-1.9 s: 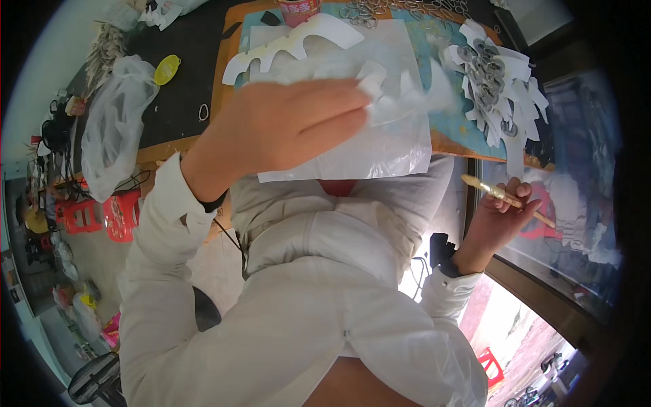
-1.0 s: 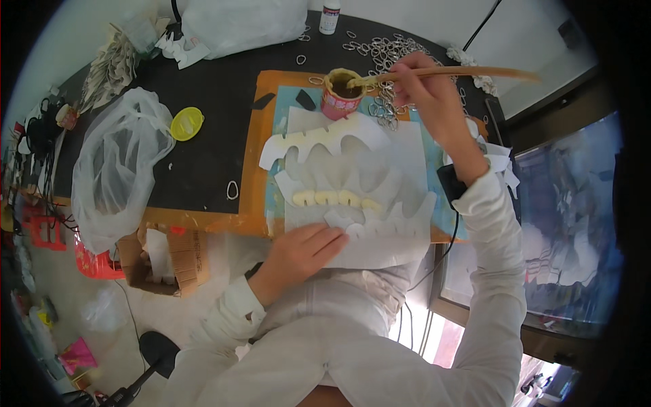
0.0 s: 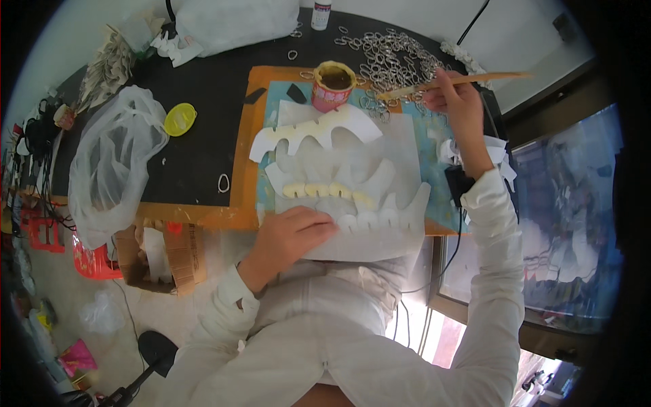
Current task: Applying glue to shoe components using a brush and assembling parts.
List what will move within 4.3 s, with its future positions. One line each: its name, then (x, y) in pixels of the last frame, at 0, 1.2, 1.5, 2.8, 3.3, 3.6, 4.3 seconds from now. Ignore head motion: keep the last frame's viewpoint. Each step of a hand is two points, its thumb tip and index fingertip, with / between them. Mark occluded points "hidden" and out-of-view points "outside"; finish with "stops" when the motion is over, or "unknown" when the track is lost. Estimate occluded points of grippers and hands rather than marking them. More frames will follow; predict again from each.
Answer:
wooden glue brush: (455, 80) (433, 247) (437, 232) (436, 241) (439, 234) (445, 234) (411, 47)
right hand: (440, 70)/(434, 84) (418, 234)/(408, 236) (436, 221)/(421, 225) (433, 229)/(418, 233) (434, 222)/(420, 228) (444, 219)/(429, 228) (374, 49)/(371, 59)

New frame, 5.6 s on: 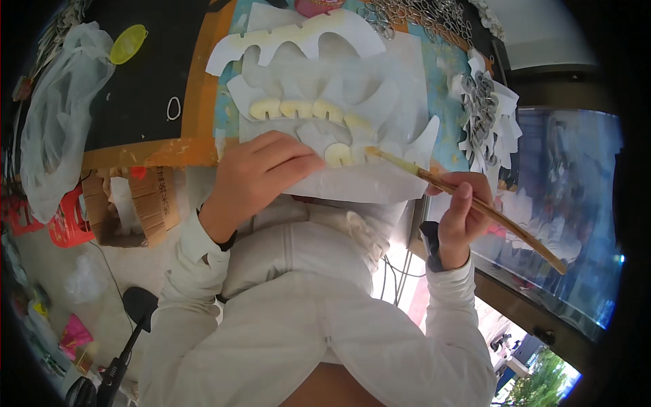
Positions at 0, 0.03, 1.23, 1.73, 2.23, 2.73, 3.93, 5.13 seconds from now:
wooden glue brush: (470, 200) (467, 200) (458, 204) (464, 206) (484, 184) outside (524, 86) (479, 199)
right hand: (464, 183)/(446, 178) (460, 183)/(443, 178) (452, 188)/(439, 181) (463, 195)/(445, 188) (479, 169)/(458, 173) outside (511, 64)/(492, 71) (474, 177)/(456, 180)

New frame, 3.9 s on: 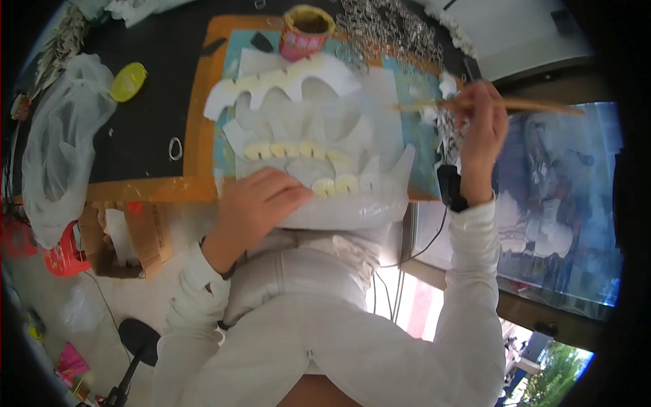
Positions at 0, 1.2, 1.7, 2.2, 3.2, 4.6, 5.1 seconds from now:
wooden glue brush: (488, 104) (456, 213) (462, 217) (490, 168) (428, 34) (466, 204) (469, 236)
right hand: (476, 85)/(458, 95) (448, 194)/(433, 198) (456, 200)/(439, 204) (498, 151)/(474, 159) (432, 20)/(419, 30) (478, 192)/(460, 199) (461, 219)/(448, 219)

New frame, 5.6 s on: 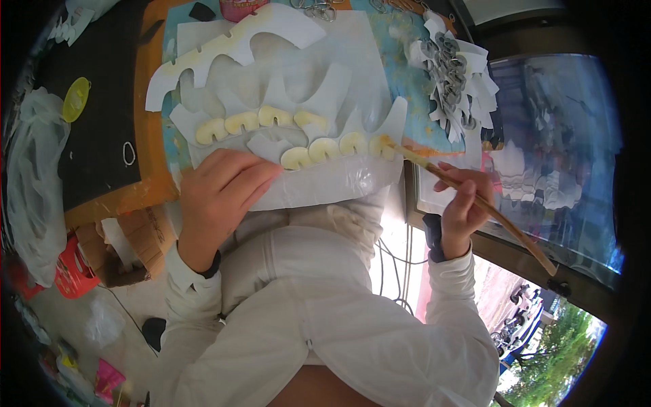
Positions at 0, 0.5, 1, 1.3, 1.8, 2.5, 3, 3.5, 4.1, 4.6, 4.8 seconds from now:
wooden glue brush: (475, 197) (464, 201) (465, 164) (434, 120) (401, 114) (388, 107) stops
white scalloped shoe piece: (338, 146) (337, 146) (340, 145) (343, 123) outside (314, 75) (264, 71) (240, 73) (297, 49) (296, 65) (296, 65)
left hand: (266, 177)/(271, 169) (266, 176)/(270, 168) (270, 173)/(276, 162) (270, 161)/(284, 146) unknown
right hand: (470, 181)/(452, 177) (458, 183)/(442, 176) (483, 166)/(461, 154) (426, 116)/(430, 97) (404, 117)/(393, 87) (426, 101)/(400, 71) (324, 1)/outside (307, 49)/(334, 39) (350, 61)/(361, 45) (312, 22)/(325, 2) (281, 23)/(295, 13)

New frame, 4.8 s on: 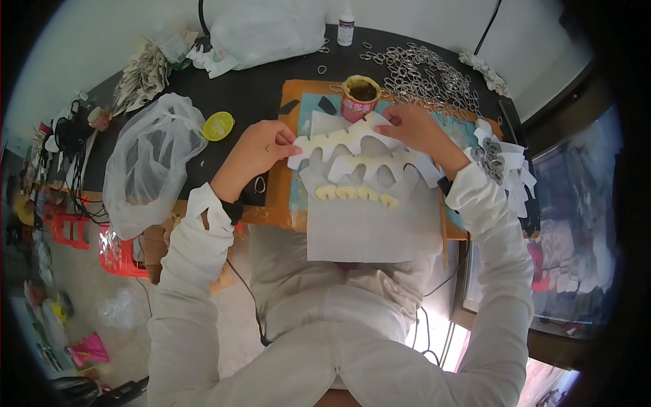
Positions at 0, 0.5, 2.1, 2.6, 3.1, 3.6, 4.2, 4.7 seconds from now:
white scalloped shoe piece: (344, 136) (391, 65) (419, 47) (412, 43) (423, 44) (424, 45) (425, 46) (427, 53)
oval metal ring: hidden hidden (445, 25) (411, 27) (415, 28) (416, 29) (418, 31) (420, 37)
left hand: (297, 144)/(289, 143) (336, 47)/(328, 46) (379, 26)/(377, 27) (381, 18)/(380, 20) (361, 1)/outside outside/(365, 19) (358, 2)/(369, 11) outside/(351, 12)
right hand: (377, 129)/(387, 121) (447, 89)/(446, 80) (442, 20)/(444, 12) (414, 23)/(417, 17) (420, 25)/(422, 19) unknown

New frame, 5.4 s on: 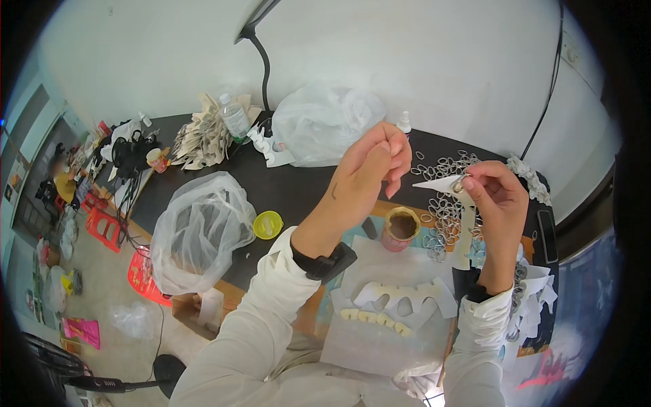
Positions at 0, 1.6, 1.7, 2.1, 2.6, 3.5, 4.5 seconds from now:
white scalloped shoe piece: (465, 199) (460, 199) (460, 199) (459, 199) (443, 209) (437, 205) (432, 198)
oval metal ring: (460, 185) (454, 185) (454, 185) (452, 185) (433, 192) hidden hidden
left hand: (391, 141)/(393, 155) (382, 152)/(383, 146) (383, 153)/(383, 146) (390, 157)/(381, 144) (429, 180)/(420, 150) (426, 176)/(421, 164) (426, 182)/(427, 172)
right hand: (464, 181)/(469, 171) (460, 183)/(465, 173) (460, 182)/(465, 173) (458, 183)/(463, 173) (441, 198)/(443, 178) (441, 188)/(445, 177) (438, 183)/(443, 171)

